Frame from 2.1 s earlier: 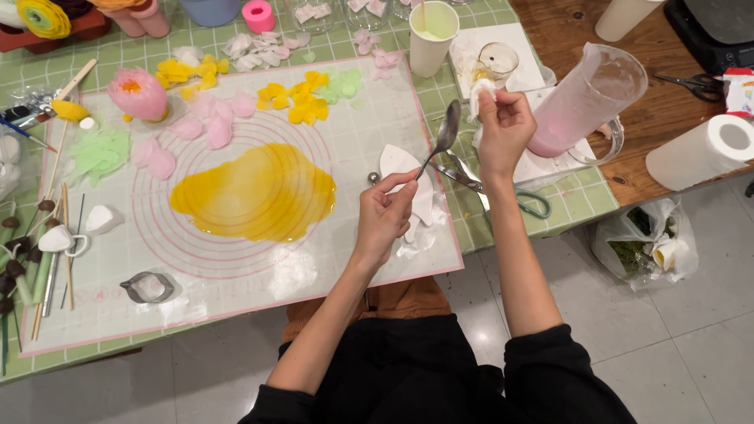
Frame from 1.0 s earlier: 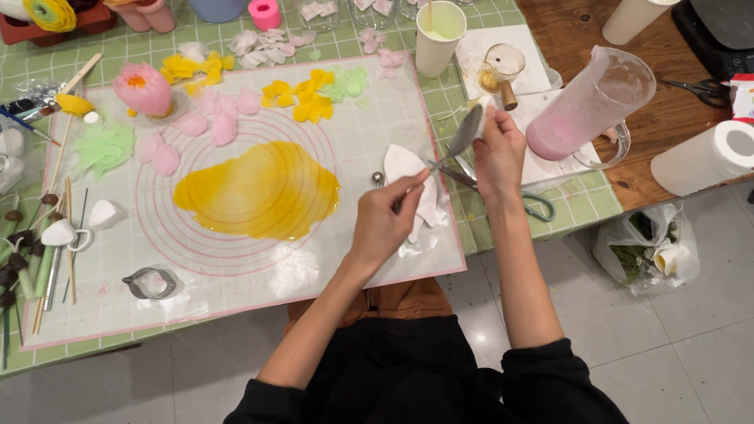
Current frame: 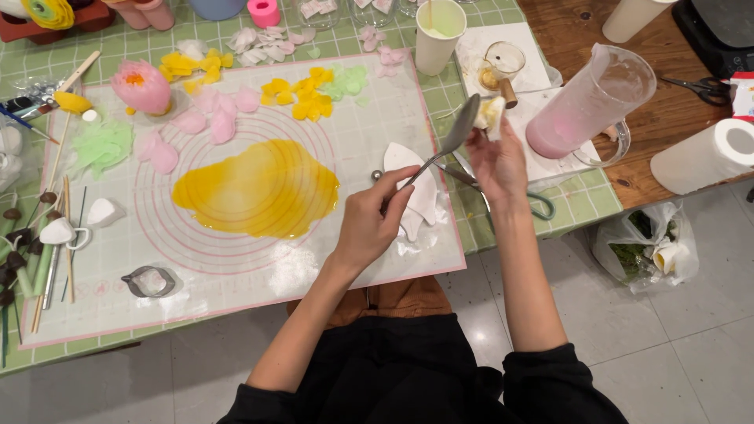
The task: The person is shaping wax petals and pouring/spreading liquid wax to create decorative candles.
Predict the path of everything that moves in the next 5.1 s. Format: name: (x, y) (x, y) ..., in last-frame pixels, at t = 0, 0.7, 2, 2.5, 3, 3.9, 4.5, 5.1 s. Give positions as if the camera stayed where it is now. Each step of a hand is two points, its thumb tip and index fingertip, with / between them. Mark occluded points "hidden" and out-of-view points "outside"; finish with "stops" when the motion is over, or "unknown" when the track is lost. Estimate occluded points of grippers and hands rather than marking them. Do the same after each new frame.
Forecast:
metal spoon: (447, 144) (440, 161) (439, 112) (441, 78) (445, 67) (448, 87) stops
small crumpled stained tissue: (490, 114) (488, 119) (453, 145) (658, 160) (629, 133) (643, 143) stops
white paper roll: (707, 155) (707, 155) (707, 155) (707, 155) (707, 155) (708, 161) (657, 231) (725, 226)
left hand: (409, 190)/(416, 169) (410, 195)/(429, 193) (409, 155)/(413, 139) (409, 102)/(419, 89) (418, 93)/(428, 79) (456, 79)/(469, 64) (641, 263)/(644, 177) (387, 153)/(401, 136)
right hand: (498, 119)/(490, 107) (482, 137)/(473, 125) (453, 148)/(460, 147) (663, 163)/(660, 158) (632, 137)/(634, 135) (752, 155)/(753, 156) (679, 221)/(676, 199) (748, 207)/outside

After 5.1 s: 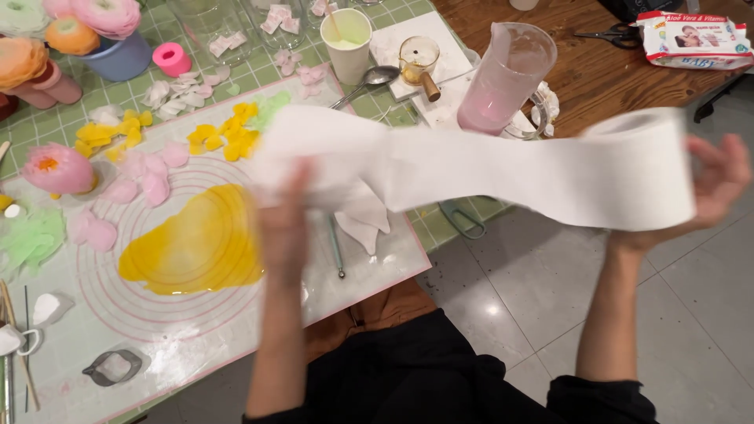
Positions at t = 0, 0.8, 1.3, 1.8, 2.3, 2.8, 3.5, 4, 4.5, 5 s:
white paper roll: (639, 168) (563, 163) (626, 124) (606, 98) stops
glass cup with wooden handle: (418, 60) (418, 60) (418, 60) (418, 60) (430, 54) (416, 77) (391, 212) (363, 177) (352, 170) (351, 178)
long strip of white tissue: (348, 159) (547, 221) (494, 257) (456, 251) (356, 225) (326, 207) (372, 167) (353, 181) (349, 167) (353, 192)
left hand: (309, 176)/(322, 156) (515, 225)/(531, 213) (467, 274)/(456, 190) (431, 253)/(439, 234) (304, 210)/(319, 188) (304, 188)/(265, 165) (377, 208)/(377, 187) (350, 179)/(341, 156) (363, 205)/(357, 174) (347, 215)/(355, 181)
right hand: (653, 145)/(704, 142) (554, 158)/(616, 137) (644, 123)/(692, 98) (554, 123)/(551, 115) (455, 71)/(437, 89) (435, 115)/(420, 123) (411, 213)/(406, 222) (397, 211)/(385, 215) (390, 205)/(373, 203) (380, 214)/(364, 209)

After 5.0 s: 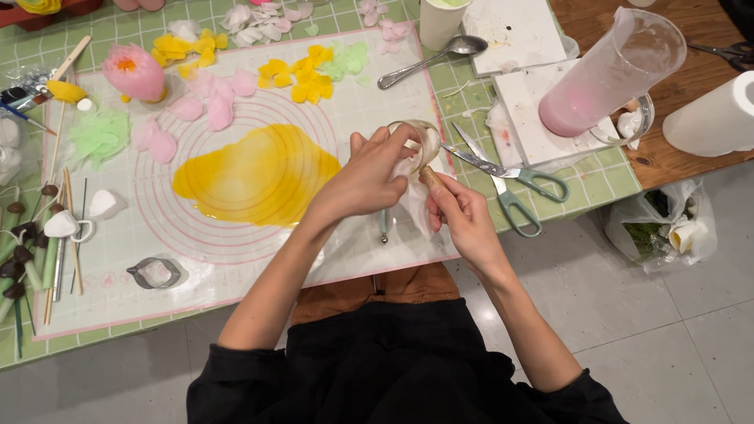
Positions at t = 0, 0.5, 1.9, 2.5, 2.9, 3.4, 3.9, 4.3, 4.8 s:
glass cup with wooden handle: (415, 144) (406, 149) (416, 133) (403, 140) (412, 138) (412, 131) (413, 134) (424, 129) (429, 129)
long strip of white tissue: (411, 159) (401, 155) (419, 183) (404, 144) (406, 135) (407, 129) (408, 127) (423, 124) (424, 126)
left hand: (399, 182)/(416, 148) (375, 185)/(415, 159) (388, 158)/(395, 139) (390, 158)/(402, 146) (397, 158)/(408, 149) (388, 157)/(417, 134) (386, 160)/(407, 143) (405, 150)/(420, 131) (408, 145)/(397, 145)
right hand: (433, 188)/(416, 179) (425, 189)/(409, 183) (444, 188)/(434, 173) (436, 176)/(419, 182) (428, 176)/(416, 168) (428, 172)/(417, 163) (433, 172)/(419, 162) (458, 158)/(439, 163) (454, 147)/(444, 154)

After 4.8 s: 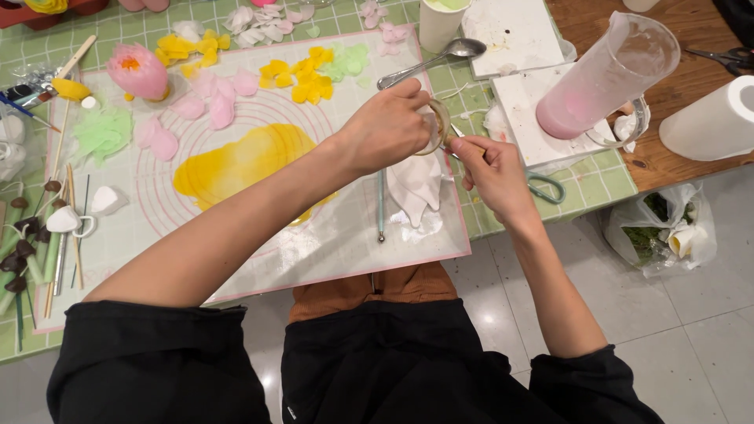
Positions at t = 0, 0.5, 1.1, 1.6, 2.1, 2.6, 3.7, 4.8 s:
white paper roll: (710, 120) (710, 120) (710, 120) (710, 120) (710, 120) (710, 120) outside (745, 119)
glass cup with wooden handle: (431, 125) (421, 117) (412, 113) (414, 112) (416, 114) (456, 113) (753, 227) outside
long strip of white tissue: (426, 122) (417, 126) (411, 115) (414, 115) (414, 117) (373, 99) hidden (669, 82)
left hand: (409, 141)/(399, 141) (407, 139)/(420, 130) (409, 126)/(409, 125) (408, 126)/(407, 119) (410, 126)/(407, 120) (355, 100)/(359, 82) (715, 118)/(715, 111) (739, 161)/(743, 149)
right hand: (456, 143)/(446, 151) (448, 129)/(435, 142) (422, 137)/(424, 136) (422, 139)/(425, 136) (428, 137)/(432, 131) (485, 136)/(465, 146) outside/(710, 253) outside

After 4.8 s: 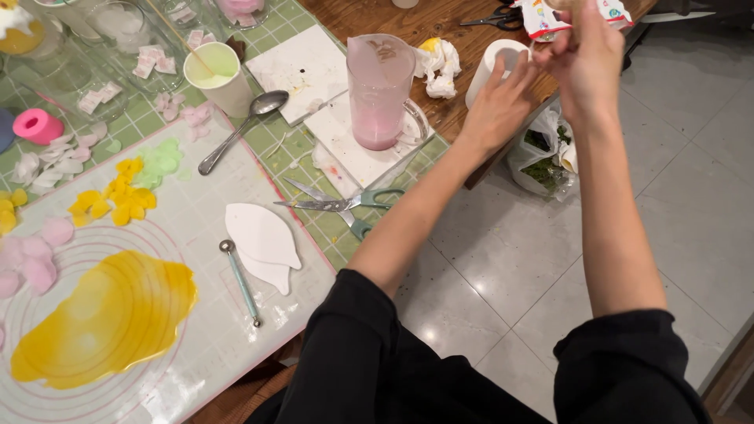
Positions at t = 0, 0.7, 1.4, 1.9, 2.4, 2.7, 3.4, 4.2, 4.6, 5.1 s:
white paper roll: (497, 71) (495, 74) (490, 99) (481, 104) (466, 104) stops
glass cup with wooden handle: (569, 6) (546, 7) (506, 5) outside (347, 90) (237, 197) (230, 235) (242, 285) (233, 269) (257, 279)
short piece of white tissue: hidden hidden (492, 164) (482, 209) (236, 153) (197, 214) (228, 235) (247, 274) (190, 223) (239, 280)
left hand: (520, 101)/(519, 89) (501, 113)/(505, 97) (488, 127)/(459, 109) (480, 169)/(480, 168) (203, 169)/(220, 152) (173, 221)/(176, 199) (205, 233)/(206, 223) (232, 272)/(237, 264) (189, 227)/(191, 216) (222, 289)/(243, 266)
right hand: (599, 1)/(567, 18) (564, 12)/(541, 29) (520, 20)/(502, 34) (511, 13)/(499, 32) (379, 128)/(366, 146) (268, 229)/(267, 235) (255, 261)/(255, 256) (268, 267)/(280, 290) (263, 250)/(274, 276) (280, 245)/(309, 252)

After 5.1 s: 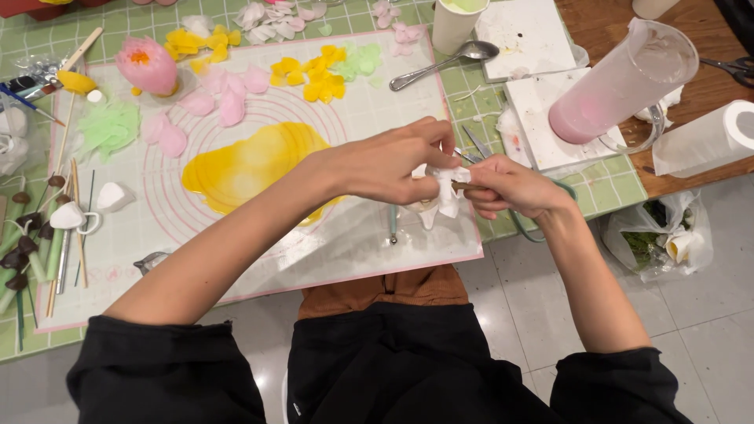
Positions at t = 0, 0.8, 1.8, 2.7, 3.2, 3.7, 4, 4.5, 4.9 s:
glass cup with wooden handle: (426, 191) (424, 183) (444, 102) (445, 103) (445, 104) (446, 105) (445, 105) (465, 94) (464, 100)
short piece of white tissue: (445, 183) (436, 180) (421, 88) (448, 107) (454, 126) (445, 119) (435, 118) (444, 78) (450, 106)
left hand: (426, 182)/(456, 172) (428, 164)/(433, 164) (411, 93)/(413, 86) (427, 116)/(438, 112) (448, 130)/(449, 122) (438, 120)/(436, 116) (431, 109)/(427, 106) (440, 94)/(442, 84) (446, 114)/(452, 109)
right hand: (467, 173)/(489, 193) (460, 173)/(453, 198) (454, 148)/(464, 131) (450, 148)/(457, 131) (456, 141)/(459, 131) (448, 145)/(456, 135) (447, 147)/(456, 134) (466, 135)/(476, 121) (463, 140)/(472, 126)

